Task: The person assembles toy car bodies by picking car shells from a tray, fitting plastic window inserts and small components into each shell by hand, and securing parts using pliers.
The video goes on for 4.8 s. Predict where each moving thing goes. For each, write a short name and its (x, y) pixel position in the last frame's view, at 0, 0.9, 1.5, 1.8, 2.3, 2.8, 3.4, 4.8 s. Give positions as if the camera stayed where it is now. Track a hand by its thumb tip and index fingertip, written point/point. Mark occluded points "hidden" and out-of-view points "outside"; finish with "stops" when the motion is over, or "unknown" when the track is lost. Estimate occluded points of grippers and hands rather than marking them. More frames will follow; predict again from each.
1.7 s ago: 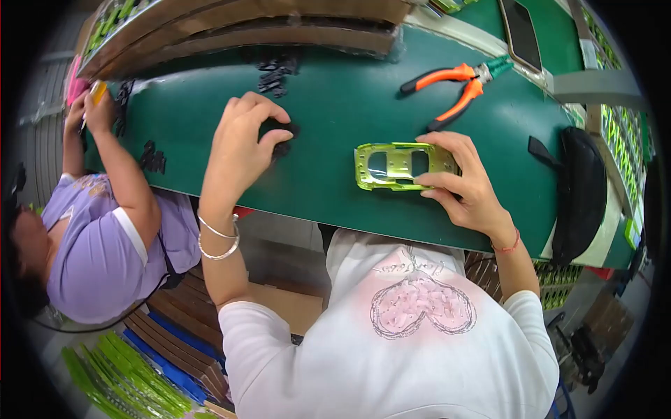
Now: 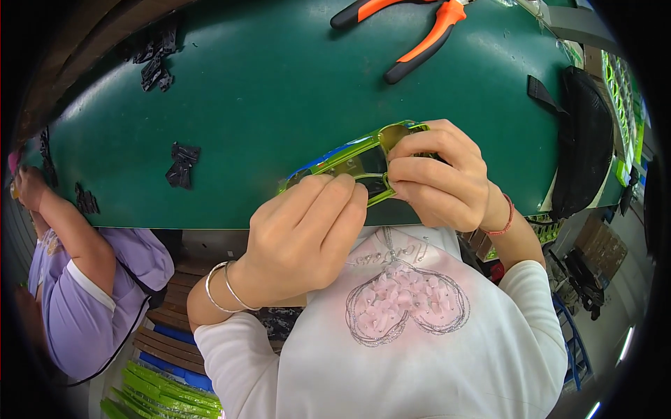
lime green toy car shell: (359, 168) (354, 156) (359, 139) (358, 127) (360, 170) (365, 156) (374, 186) (384, 202)
black plastic window insert: (372, 186) (365, 179) (364, 161) hidden hidden hidden hidden hidden
left hand: (340, 208)/(351, 186) (339, 205)/(355, 185) (341, 168)/(339, 157) (349, 159)/(345, 148) (345, 208)/(352, 191) (355, 187)/(363, 178) (331, 229)/(374, 191) (366, 194)/(356, 137)
right hand: (397, 193)/(408, 179) (393, 191)/(387, 174) (392, 178)/(391, 163) (386, 159)/(379, 147) (393, 195)/(377, 184) (382, 197)/(388, 187) (401, 196)/(402, 199) (424, 183)/(391, 206)

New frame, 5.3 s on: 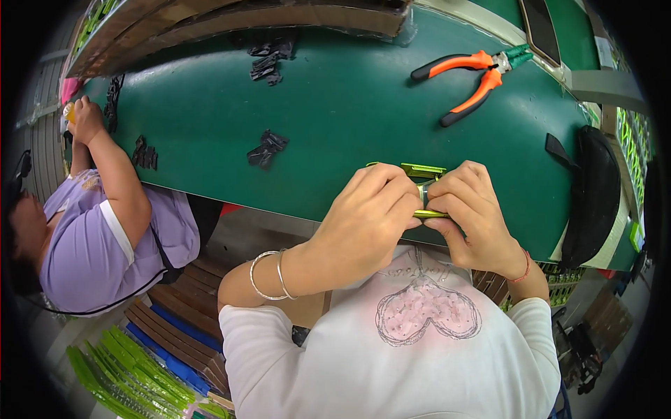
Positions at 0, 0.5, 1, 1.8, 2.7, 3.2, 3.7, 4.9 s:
lime green toy car shell: (419, 192) (403, 176) (386, 143) (386, 139) (388, 128) (388, 135) stops
bunch of black plastic inserts: (145, 154) (145, 154) (145, 154) (147, 149) (200, 154) (203, 155) (250, 218) hidden
left hand: (408, 226)/(414, 209) (402, 211)/(401, 196) (392, 184)/(393, 162) (150, 137)/(143, 137) (176, 177)/(163, 167) (216, 132)/(191, 118) (242, 193)/(238, 182) (274, 163)/(231, 143)
right hand: (433, 222)/(434, 212) (425, 207)/(419, 195) (419, 176)/(412, 167) (415, 170)/(408, 160) (413, 160)/(404, 146) (409, 193)/(400, 176) (268, 236)/(257, 242) unknown

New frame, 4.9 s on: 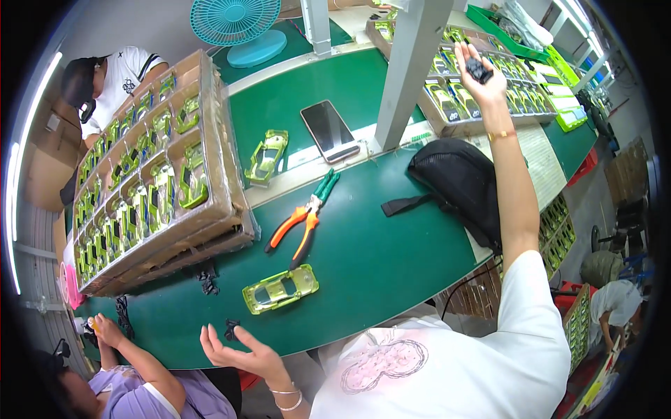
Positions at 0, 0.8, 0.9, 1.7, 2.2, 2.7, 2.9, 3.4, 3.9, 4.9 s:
lime green toy car shell: (280, 289) (280, 289) (280, 289) (280, 289) (300, 310) (303, 310) (305, 311) (311, 309) (309, 309) (328, 345)
bunch of black plastic inserts: (479, 70) (410, 37) hidden hidden hidden hidden hidden hidden hidden hidden
black plastic window insert: hidden hidden hidden hidden hidden (207, 279) (245, 292) (308, 299) (308, 297) (316, 311)
left hand: (235, 332)/(210, 329) (239, 341)/(225, 340) (237, 336)/(222, 333) (261, 315)/(239, 300) (253, 315)/(240, 302) (206, 285)/(204, 281) (241, 300)/(238, 297) (302, 308)/(298, 310) (305, 307)/(299, 309) (291, 316)/(294, 315)
right hand: (481, 60)/(469, 46) outside outside (334, 291)/(314, 273) (320, 296)/(304, 281) (317, 291)/(310, 289) (319, 293)/(313, 292) (318, 292)/(314, 291) (322, 299)/(324, 293) (328, 320)/(329, 314)

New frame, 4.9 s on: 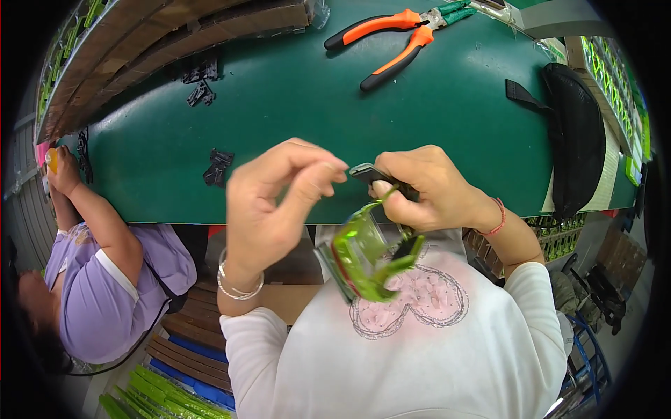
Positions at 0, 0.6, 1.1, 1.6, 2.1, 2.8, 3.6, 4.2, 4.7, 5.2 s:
lime green toy car shell: (375, 241) (452, 179) (378, 267) (368, 281) (364, 231) (403, 196) hidden hidden hidden hidden
black plastic window insert: (405, 247) (404, 255) (404, 263) (393, 280) (389, 235) (428, 206) hidden hidden hidden hidden
black plastic window insert: (368, 174) (379, 177) (373, 196) (368, 233) (390, 169) (423, 126) hidden hidden hidden hidden
left hand: (334, 172)/(337, 171) (354, 172)/(361, 177) (358, 216)/(350, 213) (364, 238)/(356, 225) (314, 223)/(317, 167) (392, 259)/(374, 219) unknown
right hand: (382, 195)/(387, 186) (380, 193)/(381, 212) (375, 215)/(387, 204) (377, 243)/(387, 232) (388, 183)/(373, 165) (430, 144)/(409, 101) (371, 140)/(360, 128) (371, 146)/(359, 134) (372, 149)/(359, 137) (392, 171)/(386, 128)

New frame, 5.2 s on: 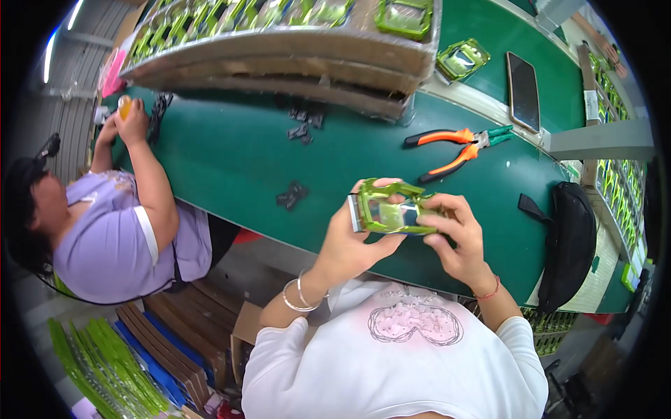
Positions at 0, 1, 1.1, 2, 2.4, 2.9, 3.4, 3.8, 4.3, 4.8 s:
lime green toy car shell: (394, 208) (383, 233) (382, 234) (395, 236) (393, 235) (396, 234) (397, 231) (395, 225) (381, 199) (384, 203)
black plastic window insert: hidden (288, 200) (292, 205) (391, 247) (394, 248) (399, 247) (399, 246) (397, 242) hidden hidden
left hand: (403, 237)/(392, 183) (284, 208)/(279, 208) (291, 211)/(287, 211) (369, 253)/(379, 245) (369, 249)/(383, 248) (378, 256)/(388, 241) (382, 255)/(390, 243) (384, 248)/(390, 239) (384, 227)/(378, 220) (375, 226)/(370, 218)
right hand: (422, 244)/(429, 215) (402, 253)/(408, 253) (402, 252)/(407, 254) (414, 263)/(419, 260) (417, 266)/(423, 262) (418, 261)/(420, 257) (415, 257)/(414, 249) (411, 256)/(411, 243) (379, 232)/(391, 233) (389, 248)/(396, 242)

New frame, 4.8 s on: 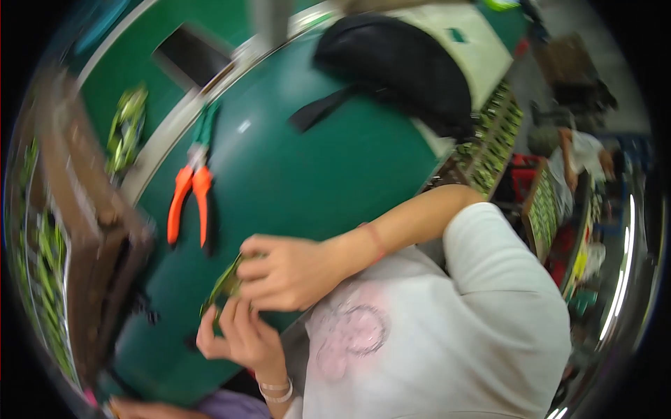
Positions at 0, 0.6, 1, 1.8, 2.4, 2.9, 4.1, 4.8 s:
lime green toy car shell: (231, 285) (249, 286) (249, 301) (263, 321) (253, 292) (263, 328) (261, 295) (259, 286)
left hand: (249, 304)/(241, 303) (256, 306)/(252, 303) (259, 317)/(238, 302) (282, 348)/(266, 337) (269, 306)/(261, 306) (236, 329)/(235, 295) (281, 317)/(265, 309) (271, 302)/(267, 304)
right hand: (278, 301)/(273, 294) (280, 290)/(272, 285) (265, 300)/(262, 291) (291, 302)/(285, 311) (286, 288)/(274, 293) (262, 300)/(274, 312) (290, 299)/(279, 290) (292, 288)/(281, 291)

